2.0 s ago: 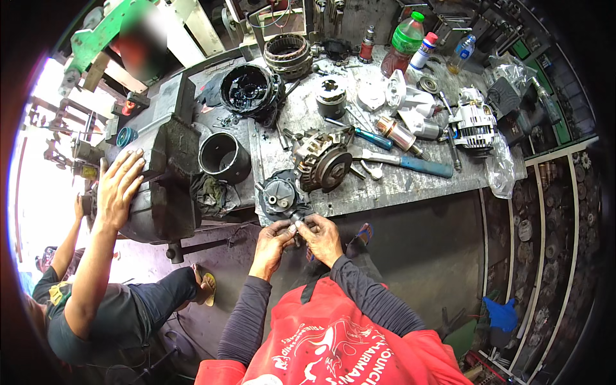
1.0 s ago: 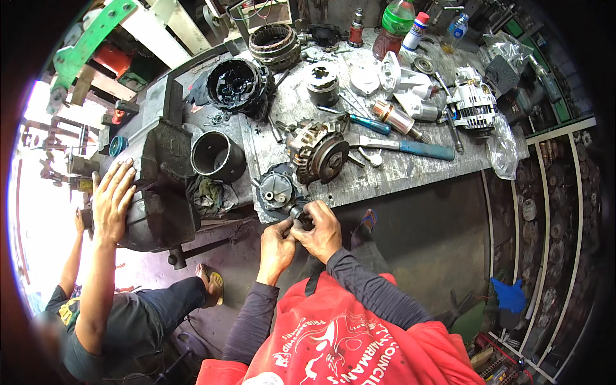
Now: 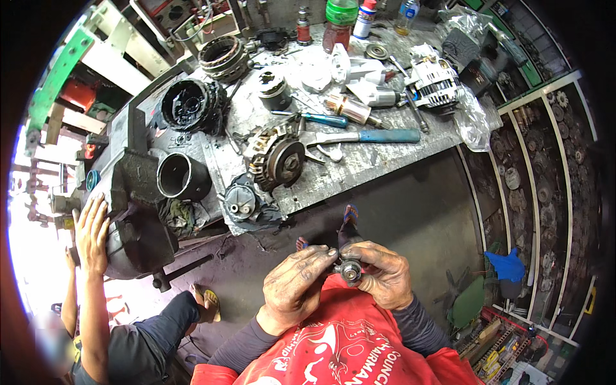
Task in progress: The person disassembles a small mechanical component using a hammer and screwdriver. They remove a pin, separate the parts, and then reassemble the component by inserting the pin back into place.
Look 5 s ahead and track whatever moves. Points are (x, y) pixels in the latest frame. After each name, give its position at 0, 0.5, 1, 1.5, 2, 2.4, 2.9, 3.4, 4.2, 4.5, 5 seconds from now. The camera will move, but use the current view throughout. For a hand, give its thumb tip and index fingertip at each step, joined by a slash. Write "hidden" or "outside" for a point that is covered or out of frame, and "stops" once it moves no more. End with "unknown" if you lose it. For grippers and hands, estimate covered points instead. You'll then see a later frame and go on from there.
dark greasy metal valve fitting: (350, 270) (374, 221) (396, 194) (387, 238) (389, 242) (385, 240) (310, 225) (312, 224) (355, 197) (386, 180) (376, 170)
silver valve fitting with bent pipe: (331, 152) (331, 152) (331, 152) (331, 152) (331, 152) (331, 152) (331, 152) (378, 185) (411, 186) (396, 176) (396, 158)
left hand: (321, 274)/(332, 254) (369, 232)/(370, 220) (388, 197)/(400, 199) (379, 232)/(389, 239) (382, 234)/(388, 242) (382, 228)/(390, 237) (320, 224)/(322, 229) (320, 228)/(319, 227) (356, 205)/(351, 201) (375, 195)/(374, 176) (369, 182)/(361, 172)
right hand: (347, 286)/(345, 251) (386, 226)/(381, 208) (413, 190)/(403, 178) (394, 219)/(391, 219) (394, 219)/(394, 219) (392, 215)/(390, 214) (330, 171)/(335, 146) (376, 200)/(377, 181) (408, 199)/(405, 177) (395, 190)/(393, 168) (397, 174)/(385, 153)

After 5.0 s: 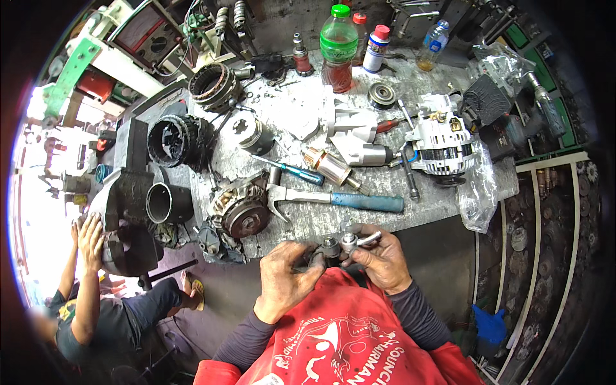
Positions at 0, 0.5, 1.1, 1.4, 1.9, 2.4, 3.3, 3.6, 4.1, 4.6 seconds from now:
dark greasy metal valve fitting: (329, 248) (321, 241) (340, 228) (345, 230) (350, 230) (324, 226) (330, 224) (336, 229) (340, 236) (346, 232)
silver valve fitting with bent pipe: (353, 241) (345, 241) (362, 231) (367, 232) (371, 233) (357, 226) (331, 214) stops
left hand: (317, 260)/(312, 248) (307, 248)/(305, 237) (328, 242)/(328, 219) (335, 243)/(333, 225) (340, 246)/(339, 228) (322, 240)/(313, 221) (330, 240)/(317, 224) (329, 244)/(330, 219) (336, 248)/(336, 226) (340, 243)/(339, 221)
right hand: (352, 255)/(349, 228) (340, 255)/(347, 227) (356, 245)/(362, 218) (361, 246)/(367, 218) (364, 246)/(370, 219) (350, 240)/(352, 216) (335, 239)/(331, 221) (343, 246)/(338, 226) (343, 252)/(342, 235) (347, 246)/(359, 229)

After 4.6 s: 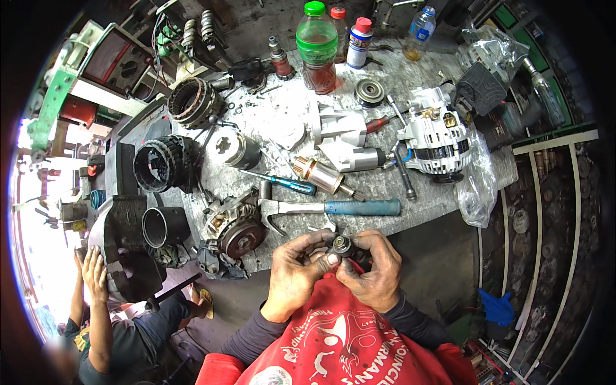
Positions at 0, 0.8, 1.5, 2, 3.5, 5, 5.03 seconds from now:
dark greasy metal valve fitting: (342, 245) (340, 245) (327, 245) (291, 241) (301, 230) stops
silver valve fitting with bent pipe: (326, 226) (326, 226) (326, 226) (326, 226) (350, 255) (242, 258) (242, 259)
left hand: (336, 258)/(334, 235) (337, 259)/(336, 236) (322, 256)/(327, 238) (300, 243)/(291, 235) (345, 269)/(339, 241) (230, 260)/(240, 240) (230, 261)/(240, 240)
right hand: (344, 259)/(355, 242) (344, 257)/(351, 240) (329, 258)/(336, 240) (331, 240)/(334, 217) (359, 262)/(350, 249) (358, 259)/(359, 249) (355, 257)/(356, 244)

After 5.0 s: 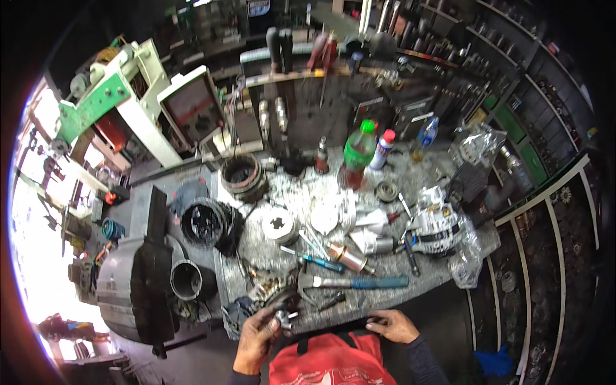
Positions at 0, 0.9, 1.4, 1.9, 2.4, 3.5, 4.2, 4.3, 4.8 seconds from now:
silver valve fitting with bent pipe: (285, 319) (279, 318) (333, 290) (329, 303) (320, 310) (318, 300) (319, 303) (315, 303) (301, 311)
thin metal wire: hidden (383, 77) (382, 151) (363, 292) (338, 315) (328, 305) (350, 297) stops
left hand: (275, 319)/(280, 304) (264, 322)/(270, 307) (322, 296)/(317, 272) (313, 304)/(325, 282) (309, 317)/(315, 292) (315, 303)/(310, 288) (307, 306)/(312, 287) (305, 312)/(311, 288) (291, 321)/(299, 300)
right hand: (370, 323)/(370, 314) (385, 71)/(388, 68) (424, 169)/(411, 162) (382, 292)/(388, 282) (353, 320)/(350, 308) (347, 320)/(337, 303) (365, 305)/(360, 292) (370, 297)/(366, 288) (353, 306)/(347, 297)

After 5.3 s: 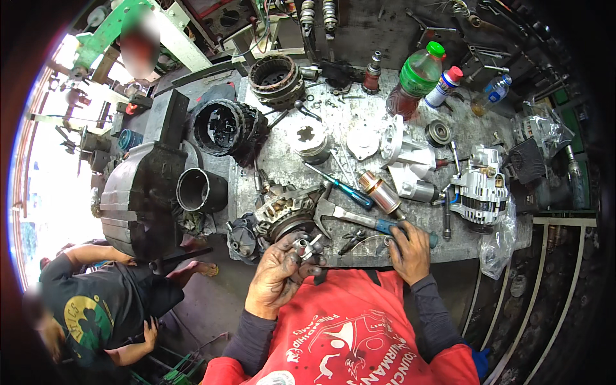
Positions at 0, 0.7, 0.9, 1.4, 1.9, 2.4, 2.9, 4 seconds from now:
silver valve fitting with bent pipe: (305, 248) (317, 256) (319, 251) (300, 255) (166, 246) (126, 214) stops
claw hammer with blue grip: (375, 223) (375, 223) (375, 223) (364, 220) (364, 212) (402, 199) (359, 181) (117, 207)
left hand: (291, 259)/(305, 231) (316, 264)/(313, 246) (318, 259)/(313, 242) (303, 263)/(290, 246) (172, 260)/(155, 241) (129, 221)/(118, 201) stops
right hand: (393, 244)/(394, 229) (364, 246)/(358, 226) (362, 245)/(361, 228) (360, 232)/(358, 214) (362, 219)/(362, 202) (398, 202)/(393, 173) (353, 188)/(370, 165) (135, 202)/(142, 185)

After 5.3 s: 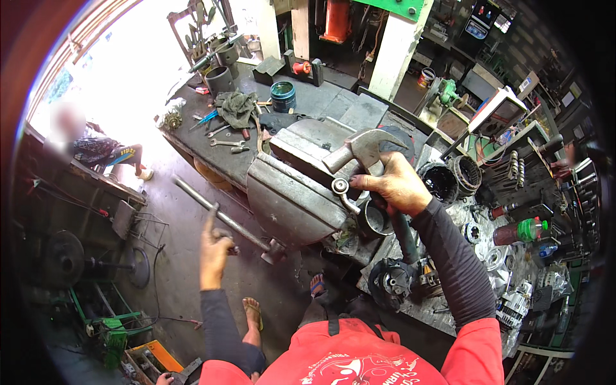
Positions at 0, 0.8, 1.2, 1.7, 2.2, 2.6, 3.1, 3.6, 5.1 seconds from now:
silver valve fitting with bent pipe: (342, 190) (336, 191) (332, 193) (333, 192) (336, 191) (337, 190) (334, 191) (327, 194) (330, 201)
claw hammer with blue grip: (387, 193) (380, 189) (373, 189) (375, 192) (380, 189) (379, 191) (378, 195) (370, 189) (359, 187)
steel vise handle bar: (221, 216) (226, 210) (260, 244) (259, 257) (210, 232) (278, 251) (278, 251) hidden hidden
left hand: (236, 245)/(222, 214) (194, 225)/(183, 209) (203, 210)/(201, 212) (257, 248)/(267, 250) (233, 247)/(233, 234) (322, 263)/(321, 254) (329, 201)/(330, 177) (317, 200)/(322, 174) (327, 200)/(313, 167)
right hand: (351, 182)/(359, 173) (351, 187)/(347, 166) (348, 186)/(343, 167) (345, 183)/(342, 166) (349, 184)/(346, 159) (351, 181)/(349, 158) (348, 183)/(346, 159) (353, 186)/(348, 163) (347, 201)/(345, 164)

